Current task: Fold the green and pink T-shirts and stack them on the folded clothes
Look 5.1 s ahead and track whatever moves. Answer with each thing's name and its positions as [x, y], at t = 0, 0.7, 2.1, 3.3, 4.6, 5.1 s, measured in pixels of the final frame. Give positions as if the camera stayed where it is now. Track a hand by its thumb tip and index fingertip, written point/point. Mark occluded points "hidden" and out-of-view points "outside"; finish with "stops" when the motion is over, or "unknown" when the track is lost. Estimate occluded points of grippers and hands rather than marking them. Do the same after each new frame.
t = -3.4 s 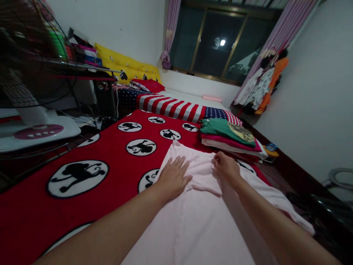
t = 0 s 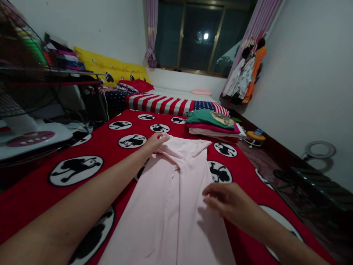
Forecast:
pale pink panda T-shirt: [174, 199] [178, 182] [175, 201] [187, 197] [181, 189] [185, 193]
left hand: [170, 137]/[166, 137] [169, 145]/[173, 142] [182, 153]/[184, 144] [167, 176]/[171, 176] [153, 166]/[153, 166] [174, 165]/[178, 157]
right hand: [207, 200]/[203, 199] [207, 144]/[206, 144] [192, 158]/[190, 149] [215, 184]/[209, 186] [212, 171]/[213, 175] [211, 164]/[212, 155]

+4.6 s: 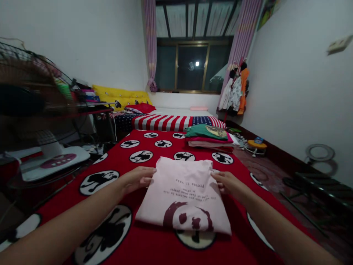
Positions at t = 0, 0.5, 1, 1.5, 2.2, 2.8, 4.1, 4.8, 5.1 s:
left hand: [160, 173]/[160, 174] [177, 173]/[180, 166] [180, 184]/[181, 178] [178, 183]/[180, 176] [172, 176]/[176, 177] [172, 183]/[178, 181] [172, 167]/[171, 168] [158, 165]/[160, 158] [187, 170]/[189, 168]
right hand: [208, 175]/[210, 179] [208, 169]/[208, 162] [183, 175]/[182, 176] [191, 170]/[190, 173] [195, 174]/[195, 176] [194, 176]/[194, 179] [194, 165]/[192, 164] [213, 164]/[215, 170] [206, 172]/[209, 175]

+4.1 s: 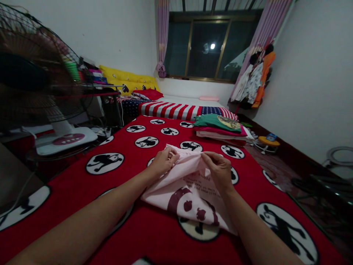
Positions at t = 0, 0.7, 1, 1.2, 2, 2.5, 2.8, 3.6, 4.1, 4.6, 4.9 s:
pale pink panda T-shirt: [188, 188] [194, 183] [199, 184] [199, 186] [198, 186] [196, 183] [195, 184] [189, 179] [189, 179] [189, 179] [181, 169]
left hand: [179, 156]/[177, 157] [163, 152]/[165, 145] [194, 160]/[197, 159] [202, 157]/[197, 150] [195, 154]/[192, 155] [184, 151]/[187, 150] [179, 151]/[182, 150] [192, 165]/[190, 154] [179, 150]/[178, 139] [148, 138]/[152, 135] [153, 141]/[156, 139]
right hand: [203, 155]/[201, 154] [222, 156]/[224, 163] [214, 164]/[218, 168] [205, 165]/[205, 163] [208, 176]/[207, 173] [215, 161]/[218, 161] [217, 159]/[217, 161] [201, 165]/[204, 155] [202, 162]/[201, 149] [190, 202]/[181, 176] [186, 187]/[175, 187]

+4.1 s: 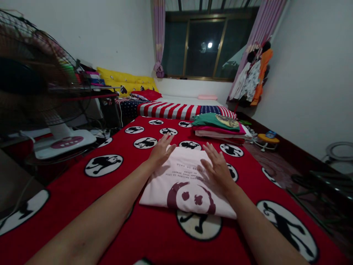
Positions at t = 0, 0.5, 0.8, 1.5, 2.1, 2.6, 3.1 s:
pale pink panda T-shirt: [188, 180] [188, 180] [180, 169] [205, 129] [215, 119] stops
left hand: [178, 149]/[177, 139] [146, 138]/[150, 136] [152, 141]/[155, 139] [156, 144]/[158, 141] [157, 144]/[158, 143] [159, 146]/[162, 144] [161, 142]/[163, 142]
right hand: [200, 160]/[200, 148] [189, 200]/[180, 176] [185, 186]/[174, 186] [203, 91]/[200, 93] [238, 119]/[239, 119] [204, 150]/[201, 152] [218, 124]/[218, 125]

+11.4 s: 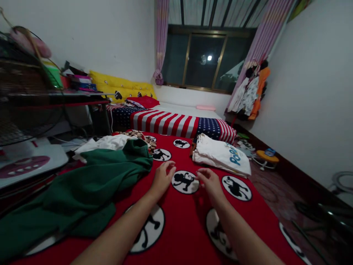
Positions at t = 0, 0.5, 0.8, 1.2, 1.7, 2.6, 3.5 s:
white T-shirt with blue lettering: [222, 155] [218, 152] [182, 165] [139, 177] [150, 191] [145, 190] [147, 189]
pale shirt with yellow print: hidden hidden [225, 159] [225, 159] [206, 145] [166, 157] [174, 163]
light grey garment: hidden hidden hidden hidden [231, 162] [210, 151] [162, 148]
left hand: [175, 167]/[177, 164] [177, 176]/[180, 174] [173, 159]/[174, 149] [138, 137]/[134, 141] [156, 172]/[157, 174] [159, 159]/[162, 144] [151, 152]/[158, 144]
right hand: [198, 171]/[197, 172] [223, 157]/[225, 159] [203, 165]/[209, 168] [210, 143]/[208, 144] [217, 146]/[219, 148] [220, 149]/[223, 151] [217, 155]/[221, 154]

